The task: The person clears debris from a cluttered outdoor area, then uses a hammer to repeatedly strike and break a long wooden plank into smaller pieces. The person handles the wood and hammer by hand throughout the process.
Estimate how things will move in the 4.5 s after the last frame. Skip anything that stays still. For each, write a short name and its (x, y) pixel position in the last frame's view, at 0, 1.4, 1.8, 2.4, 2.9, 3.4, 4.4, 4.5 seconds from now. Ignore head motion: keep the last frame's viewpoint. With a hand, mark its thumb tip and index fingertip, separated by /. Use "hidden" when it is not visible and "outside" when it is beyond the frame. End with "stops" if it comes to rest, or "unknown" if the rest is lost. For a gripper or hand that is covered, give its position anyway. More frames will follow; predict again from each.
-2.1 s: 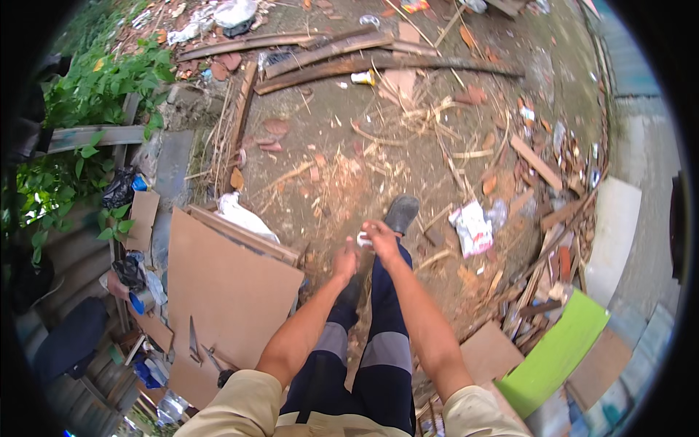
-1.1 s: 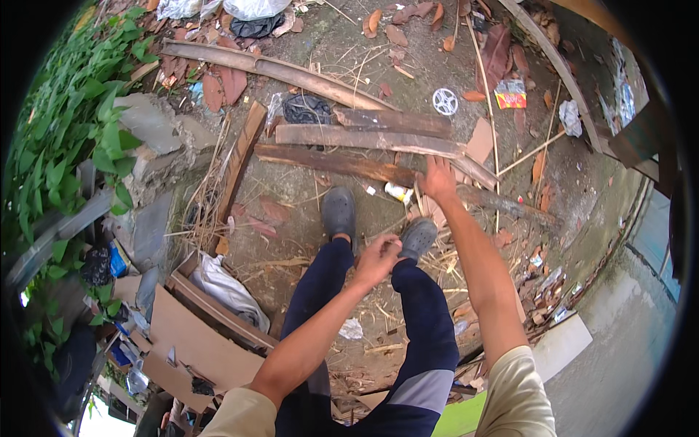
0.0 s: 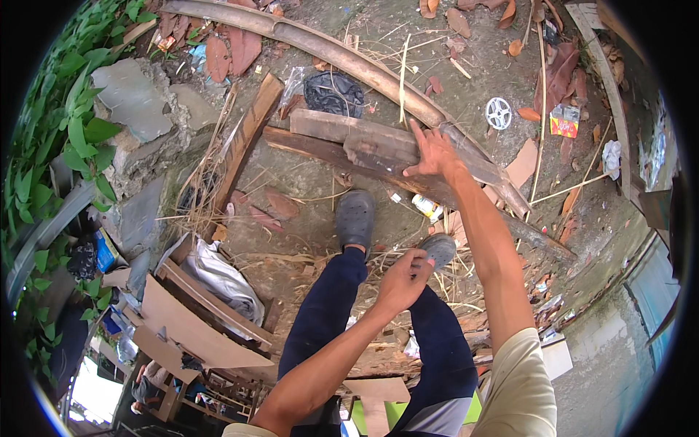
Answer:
long dark wooden plank: (421, 186) (420, 209) (417, 209) (400, 264) hidden hidden outside outside
medium grey wooden plank: (388, 142) (363, 185) (358, 182) (328, 277) hidden hidden outside outside
short dark wooden plank: (393, 153) (374, 208) (380, 208) (368, 321) outside hidden outside outside
left hand: (432, 263)/(423, 256) (376, 207)/(383, 210) (372, 195)/(390, 189) (359, 341)/(391, 289) outside unknown
right hand: (409, 177)/(416, 122) (395, 217)/(397, 170) (396, 214)/(402, 177) (411, 346)/(428, 254) unknown

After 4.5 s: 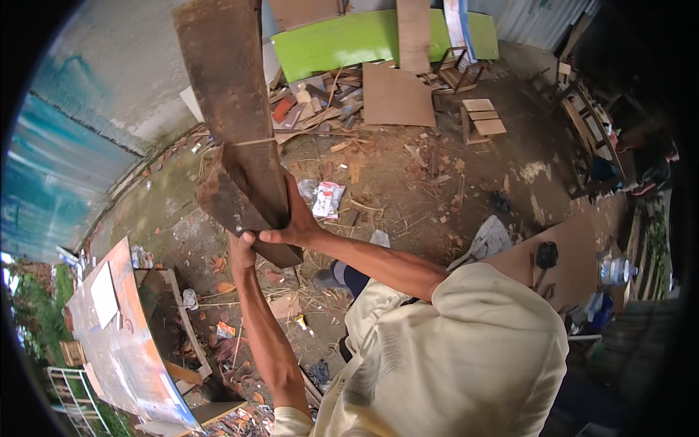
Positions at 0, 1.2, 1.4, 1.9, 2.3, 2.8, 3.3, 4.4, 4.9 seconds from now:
long dark wooden plank: (253, 153) (408, 171) (396, 185) (356, 208) (355, 200) stops
medium grey wooden plank: (238, 200) (410, 135) (402, 151) (359, 176) (349, 175) stops
short dark wooden plank: (268, 246) (397, 164) (393, 171) (356, 189) (337, 184) stops
small slatted wooden stool: (483, 118) (483, 118) (483, 118) (483, 118) (483, 118) (483, 118) (483, 114) (481, 152) (485, 150)
left hand: (245, 234)/(244, 205) (392, 152)/(390, 165) (386, 158)/(385, 172) (363, 192)/(350, 198) (396, 196)/(397, 204) (450, 148)/(452, 157) (482, 125)/(471, 133) (493, 160)/(496, 170) (496, 152)/(497, 161)
right hand: (263, 237)/(277, 165) (397, 159)/(405, 158) (393, 170)/(396, 175) (365, 183)/(370, 190) (406, 181)/(409, 184) (476, 146)/(475, 145) (492, 121)/(495, 126) (477, 136)/(473, 135) (480, 135)/(471, 134)

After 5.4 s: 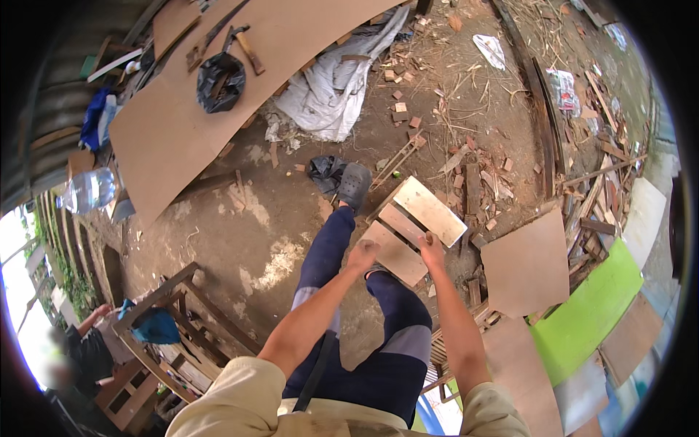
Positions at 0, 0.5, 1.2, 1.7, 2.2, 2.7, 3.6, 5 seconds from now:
short flat wood scrap: (473, 188) (473, 188) (473, 188) (473, 188) (469, 190) (539, 197) hidden hidden
left hand: (379, 243)/(371, 243) (403, 220)/(395, 222) (431, 224)/(420, 211) (414, 221)/(406, 200) (415, 227)/(406, 204) (421, 225)/(408, 202) (411, 222)/(400, 217) (499, 197)/(497, 181)
right hand: (419, 237)/(429, 234) (437, 222)/(452, 217) (435, 235)/(439, 239) (437, 223)/(437, 229) (452, 206)/(468, 204) (533, 209)/(525, 219) (416, 238)/(410, 239) (534, 190)/(541, 186)

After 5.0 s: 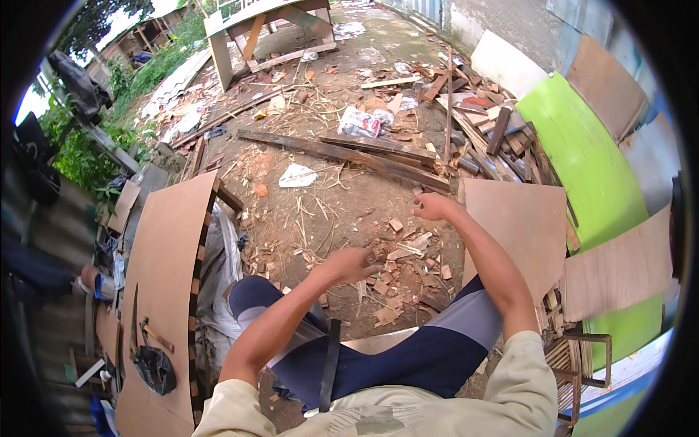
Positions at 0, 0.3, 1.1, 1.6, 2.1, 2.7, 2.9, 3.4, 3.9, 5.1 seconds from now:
long dark wooden plank: (344, 155) (344, 155) (338, 153) (320, 173) (308, 194) (331, 214) (348, 221) (416, 199) (456, 194) (450, 180)
brown plywood sheet: (516, 235) (516, 235) (516, 235) (516, 235) (516, 235) (516, 235) (516, 235) (516, 235) (516, 235) (556, 200)
left hand: (380, 269)/(371, 259) (366, 260)/(359, 247) (340, 287)/(332, 280) (352, 284)/(346, 273) (354, 249)/(340, 247) (332, 194)/(344, 210) (363, 213)/(364, 227) (428, 204)/(423, 213) (419, 242)/(403, 240) (432, 264)/(424, 251)
right hand: (412, 214)/(415, 202) (430, 208)/(431, 202) (428, 196)/(439, 177) (413, 233)/(419, 218) (368, 254)/(375, 249) (378, 274)/(397, 261) (402, 290)/(417, 273) (444, 288)/(460, 278) (468, 266)/(483, 267) (592, 238)/(591, 245)

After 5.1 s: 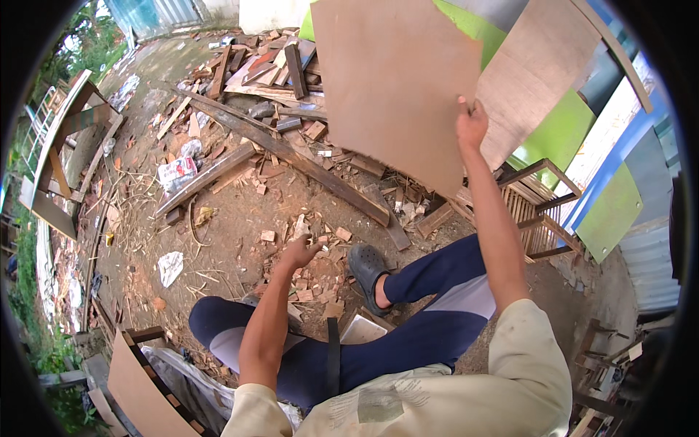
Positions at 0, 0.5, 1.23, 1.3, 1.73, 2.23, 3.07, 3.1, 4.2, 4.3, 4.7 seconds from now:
brown plywood sheet: (395, 87) (404, 60) (410, 94) stops
bunch of thin bamboo strips: (144, 209) (144, 209) (144, 209) (144, 209) (144, 209) (144, 209) (144, 209) (144, 209) (134, 202) (132, 197) (120, 210)
left hand: (323, 245)/(308, 236) (313, 252)/(300, 244) (289, 260)/(290, 267) (281, 259)/(284, 269) (221, 285)/(238, 299) (178, 319)/(194, 318) (127, 265)/(141, 272) (129, 266)/(142, 272) (124, 200)/(135, 205) (123, 197)/(135, 200) (114, 204)/(128, 211)
right hand: (461, 98)/(465, 105) (449, 82)/(466, 75) (305, 225)/(313, 228) (292, 232)/(303, 236) (254, 269)/(276, 268) (152, 309)/(156, 306) (146, 203)/(155, 191) (146, 196)/(157, 184) (130, 203)/(141, 194) (127, 201)/(137, 194) (111, 221)/(121, 207)

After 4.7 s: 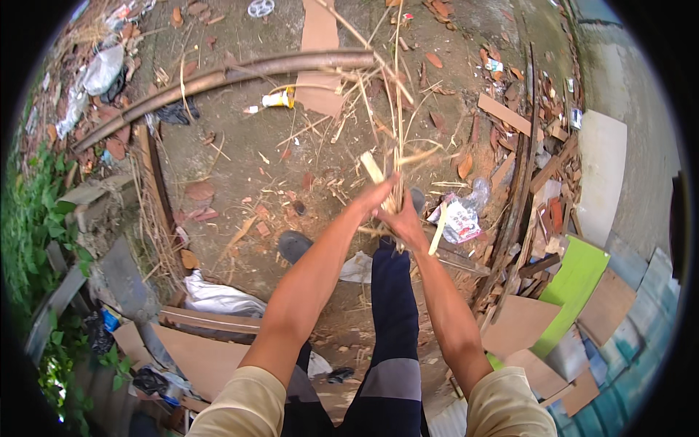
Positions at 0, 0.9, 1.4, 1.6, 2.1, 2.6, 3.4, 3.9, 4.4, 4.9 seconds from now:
bunch of thin bamboo strips: (393, 180) (481, 173) (417, 38) (415, 21) (437, 53) (550, 88) (153, 166) (129, 223) stops
long split bamboo pole: (218, 79) (218, 79) (218, 79) (218, 79) (218, 79) (218, 79) (218, 79) (218, 79) (218, 79) (181, 104)
left hand: (401, 173)/(394, 184) (370, 181)/(352, 182) (369, 108)/(360, 116) (387, 101)/(379, 107) (392, 103)/(383, 110) (401, 146)/(391, 155) (170, 351)/(177, 341) (172, 254)/(180, 251) (183, 188)/(167, 197) (178, 189)/(165, 195)
right hand: (381, 208)/(400, 184) (495, 202)/(517, 164) (429, 32)/(418, 20) (420, 14)/(411, 8) (444, 54)/(437, 38) (553, 100)/(554, 87) (103, 209)/(118, 162) (220, 158)/(225, 146) (216, 105)/(203, 80) (217, 101)/(207, 66)

